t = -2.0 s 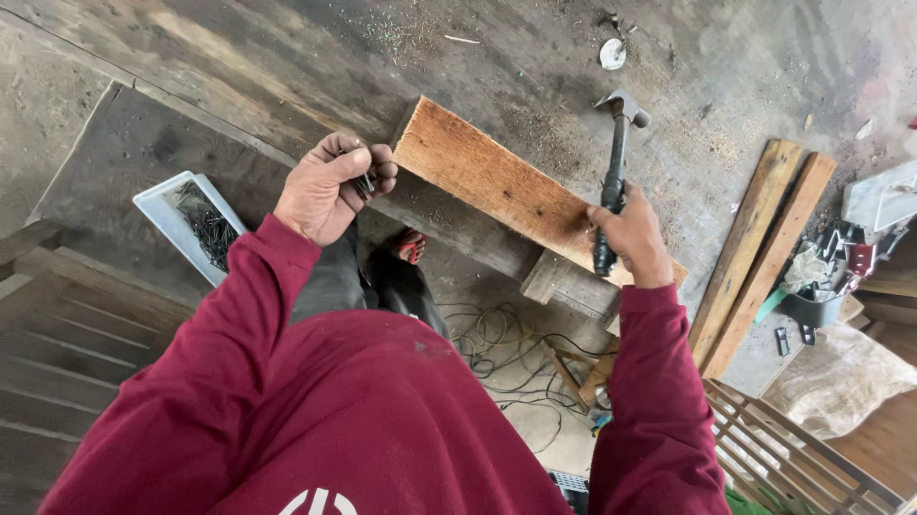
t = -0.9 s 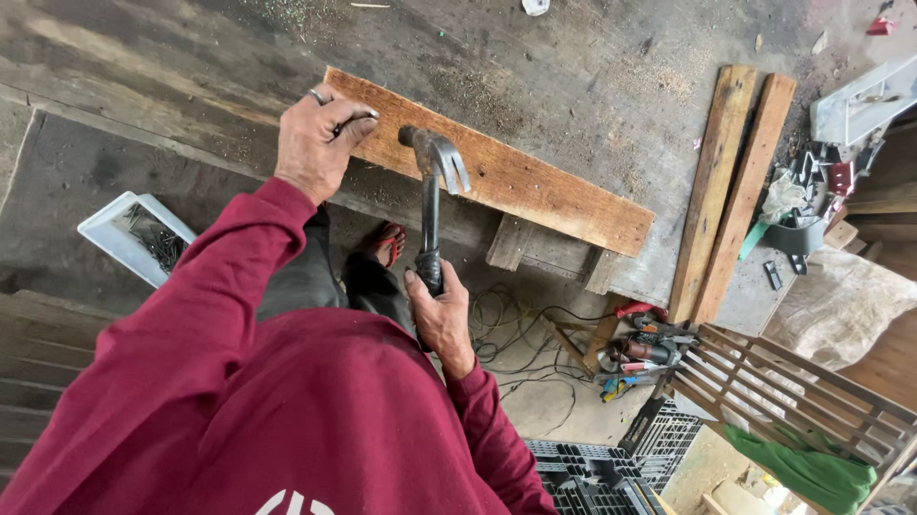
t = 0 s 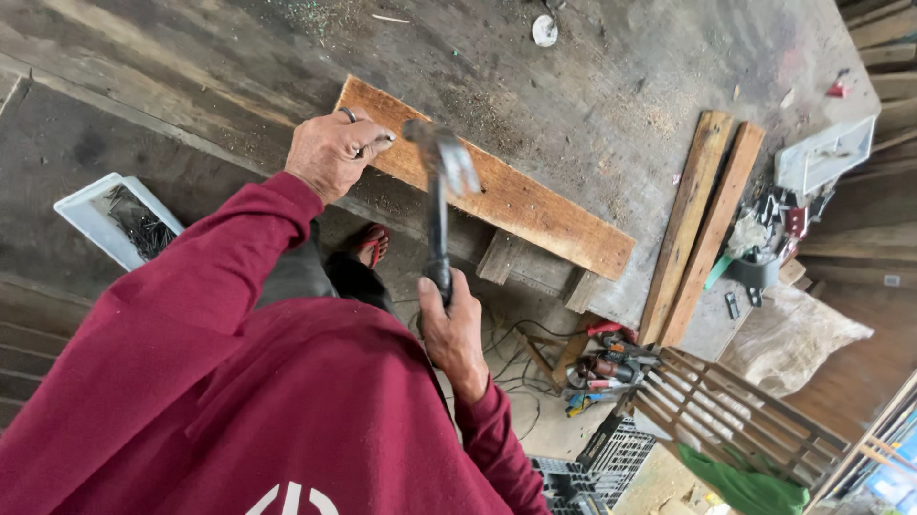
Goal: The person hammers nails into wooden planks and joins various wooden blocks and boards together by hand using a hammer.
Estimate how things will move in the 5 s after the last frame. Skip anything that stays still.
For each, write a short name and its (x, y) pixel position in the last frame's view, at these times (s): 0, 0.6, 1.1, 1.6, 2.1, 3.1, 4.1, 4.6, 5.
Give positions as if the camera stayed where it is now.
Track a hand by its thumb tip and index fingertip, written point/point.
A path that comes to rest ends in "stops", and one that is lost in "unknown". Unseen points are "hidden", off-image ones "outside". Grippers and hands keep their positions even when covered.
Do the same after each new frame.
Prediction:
claw hammer: (437, 212) (454, 252) (445, 268) (440, 284) (474, 186) (447, 176) (445, 232) (454, 232) (485, 257)
single steel nail: (390, 139) (383, 181) (383, 181) (383, 181) (383, 181) (383, 181) (383, 181) (383, 181) hidden
left hand: (386, 144)/(383, 139) (323, 98)/(310, 105) (353, 149)/(334, 151) (352, 98)/(330, 122) (361, 100)/(340, 129) (360, 106)/(335, 133) (314, 112)/(300, 126) (301, 103)/(297, 125) (306, 111)/(293, 115)
right hand: (423, 286)/(427, 282) (437, 320)/(435, 325) (442, 328)/(442, 330) (448, 337)/(453, 333) (493, 214)/(485, 234) (461, 213)/(447, 227) (463, 294)/(468, 287) (457, 277)/(462, 281) (456, 287)/(460, 275)

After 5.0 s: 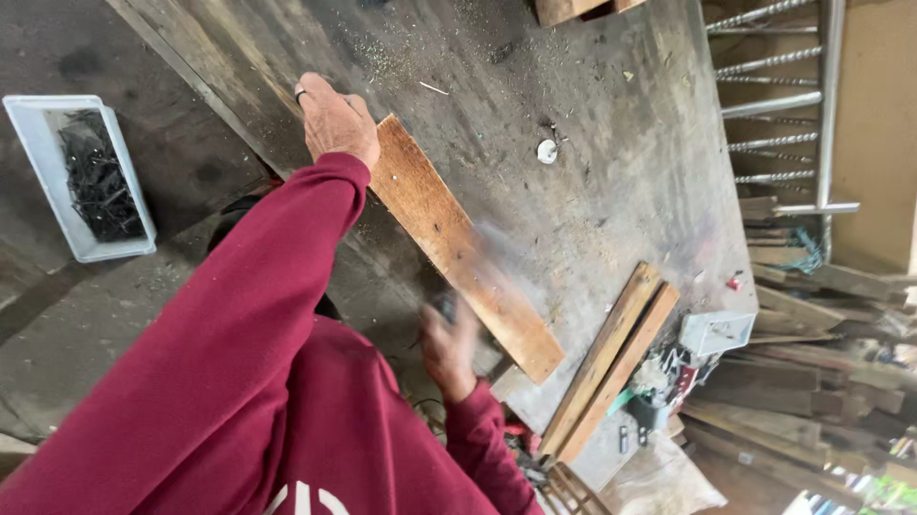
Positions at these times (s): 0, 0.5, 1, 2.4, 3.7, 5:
claw hammer: (473, 275) (418, 238) (435, 224) (420, 227) (432, 201) (507, 240)
handful of nails: hidden hidden (355, 74) (397, 70) hidden hidden
single steel nail: hidden hidden hidden (410, 94) (426, 112) (416, 129)
left hand: (342, 85)/(329, 84) (346, 78)/(338, 60) (357, 52)/(368, 46) (420, 74)/(425, 81) (426, 112)/(427, 102) (360, 45)/(353, 69)
right hand: (437, 293)/(441, 285) (409, 286)/(411, 294) (410, 262)/(405, 270) (406, 258)/(406, 266) (423, 252)/(425, 263) (505, 231)/(498, 212)

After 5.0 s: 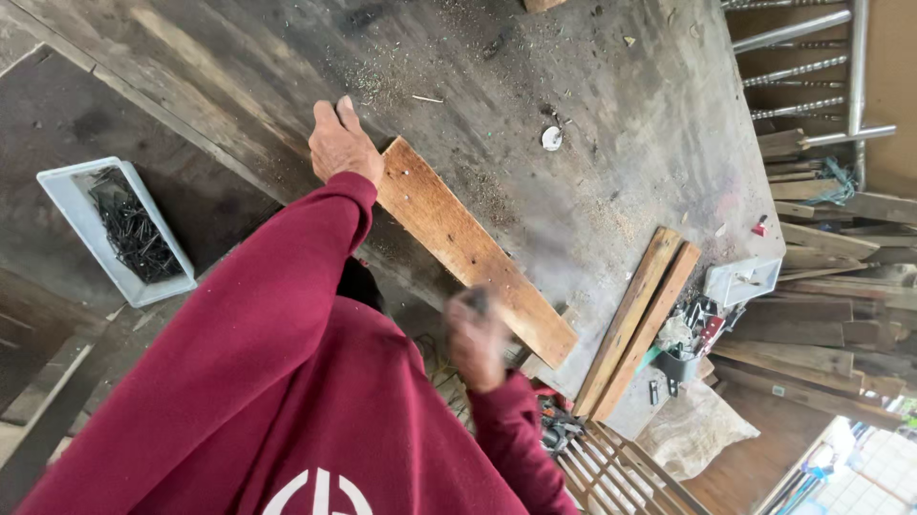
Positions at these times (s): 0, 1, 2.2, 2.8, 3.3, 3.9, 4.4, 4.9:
claw hammer: (502, 279) (503, 210) (526, 232) stops
wide orange-brown plank: (473, 253) (473, 253) (488, 112) outside outside outside outside outside
handful of nails: hidden hidden hidden hidden hidden hidden outside (351, 23)
left hand: (343, 103)/(340, 124) (315, 109)/(316, 108) (463, 62)/(459, 91) outside outside outside (417, 3)/(397, 9) (369, 17)/(351, 18)
right hand: (488, 298)/(484, 273) (507, 275)/(514, 275) (563, 225)/(560, 226) outside outside outside outside unknown

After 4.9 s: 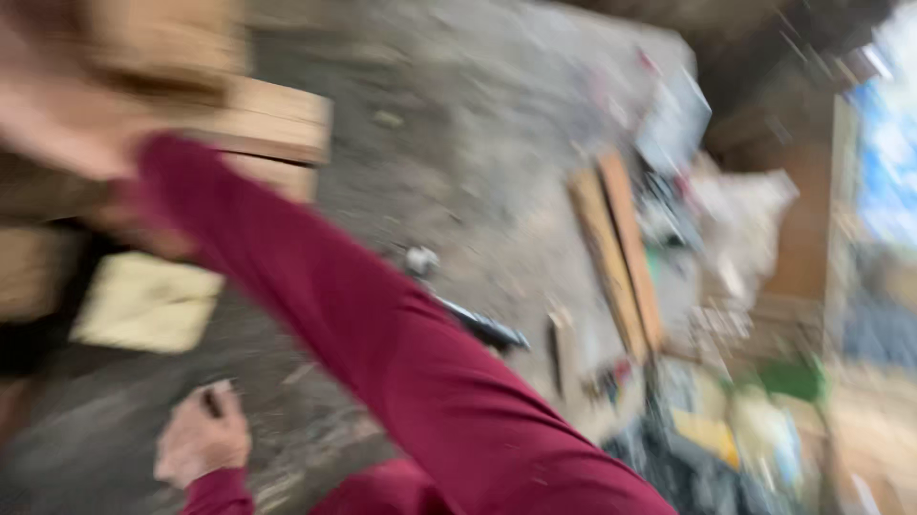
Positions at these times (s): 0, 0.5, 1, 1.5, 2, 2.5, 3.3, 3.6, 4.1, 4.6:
handful of nails: (212, 403) (211, 401) (209, 398) (207, 396) hidden hidden hidden hidden hidden (552, 437)
board with three attached blocks: outside outside outside (115, 77) (259, 136) hidden hidden hidden hidden hidden
dark reddish-brown wooden block: outside outside outside outside outside (265, 429) (333, 429) (408, 438) (556, 405) (561, 420)
pale yellow wooden block: (148, 303) (148, 303) (148, 303) (148, 303) (148, 303) (341, 406) (390, 414) (464, 428) (590, 414) (584, 410)
left hand: (217, 388)/(208, 398) (225, 377)/(211, 385) (225, 389)/(213, 396) (209, 376)/(198, 384) (71, 463)/outside (294, 462)/(198, 487) (339, 473)/(304, 398) (417, 481)/(388, 405) (565, 439)/(541, 381) (571, 447)/(550, 392)

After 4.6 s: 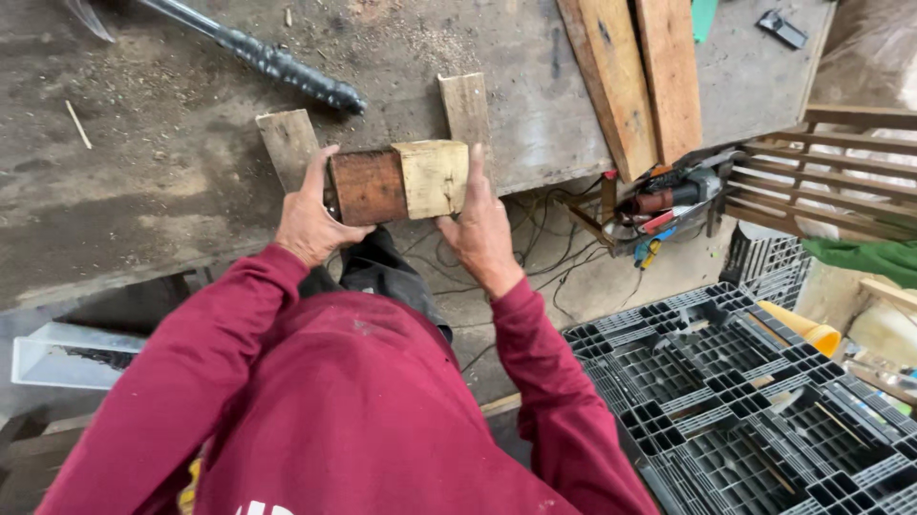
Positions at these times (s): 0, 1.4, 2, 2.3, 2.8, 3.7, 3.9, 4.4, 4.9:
handful of nails: (331, 209) (304, 240) hidden hidden hidden hidden hidden hidden hidden
dark reddish-brown wooden block: (368, 187) (356, 185) (343, 195) (159, 219) (147, 199) (241, 194) (230, 182) stops
pale yellow wooden block: (433, 179) (432, 178) (432, 185) (325, 207) (198, 179) (415, 155) (409, 141) (408, 168) (411, 176)
left hand: (372, 226)/(335, 139) (340, 225)/(298, 196) (340, 242)/(286, 156) (193, 261)/(100, 179) (168, 247)/(78, 162) (253, 239)/(189, 149) (255, 234)/(181, 144) stops
right hand: (440, 215)/(480, 146) (445, 201)/(459, 139) (423, 209)/(455, 141) (335, 246)/(343, 166) (225, 208)/(184, 137) (443, 176)/(434, 106) (431, 178)/(443, 89) (433, 187)/(434, 133) (458, 181)/(404, 166)

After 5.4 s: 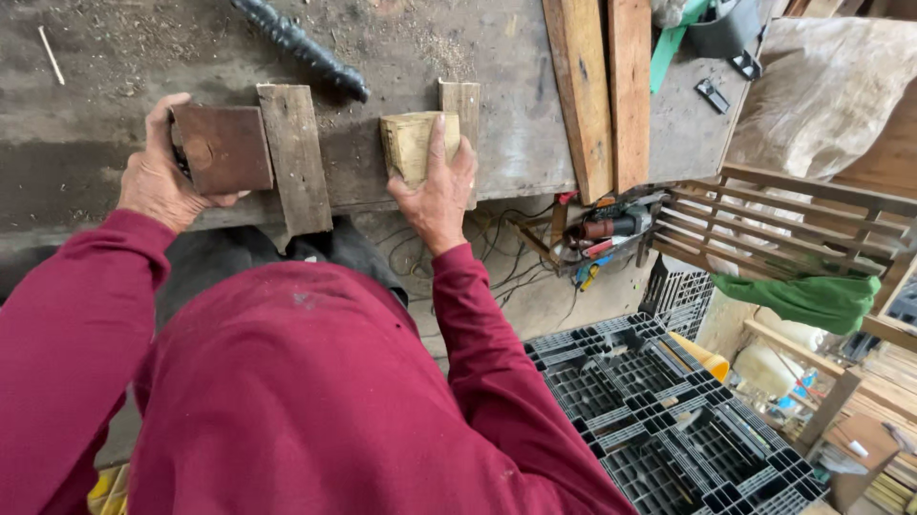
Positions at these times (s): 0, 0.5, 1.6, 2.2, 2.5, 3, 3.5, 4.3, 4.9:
handful of nails: hidden hidden hidden (308, 200) (309, 207) hidden hidden hidden outside
dark reddish-brown wooden block: (223, 149) (232, 147) (196, 139) (196, 139) (196, 139) (196, 139) (196, 139) (196, 139) hidden
pale yellow wooden block: (417, 146) (422, 151) (423, 160) (373, 201) (369, 192) (409, 150) (373, 162) (408, 155) (408, 155)
left hand: (244, 207)/(185, 104) (248, 202)/(187, 101) (389, 201)/(350, 96) (340, 246)/(349, 149) (347, 254)/(351, 146) (389, 172)/(442, 181) (357, 212)/(344, 133) (328, 169)/(318, 153) outside
right hand: (393, 182)/(442, 122) (394, 179)/(456, 123) (365, 202)/(371, 189) (434, 221)/(424, 192) (432, 215)/(418, 183) (391, 218)/(404, 190) (399, 205)/(423, 183) (401, 194)/(411, 186) outside

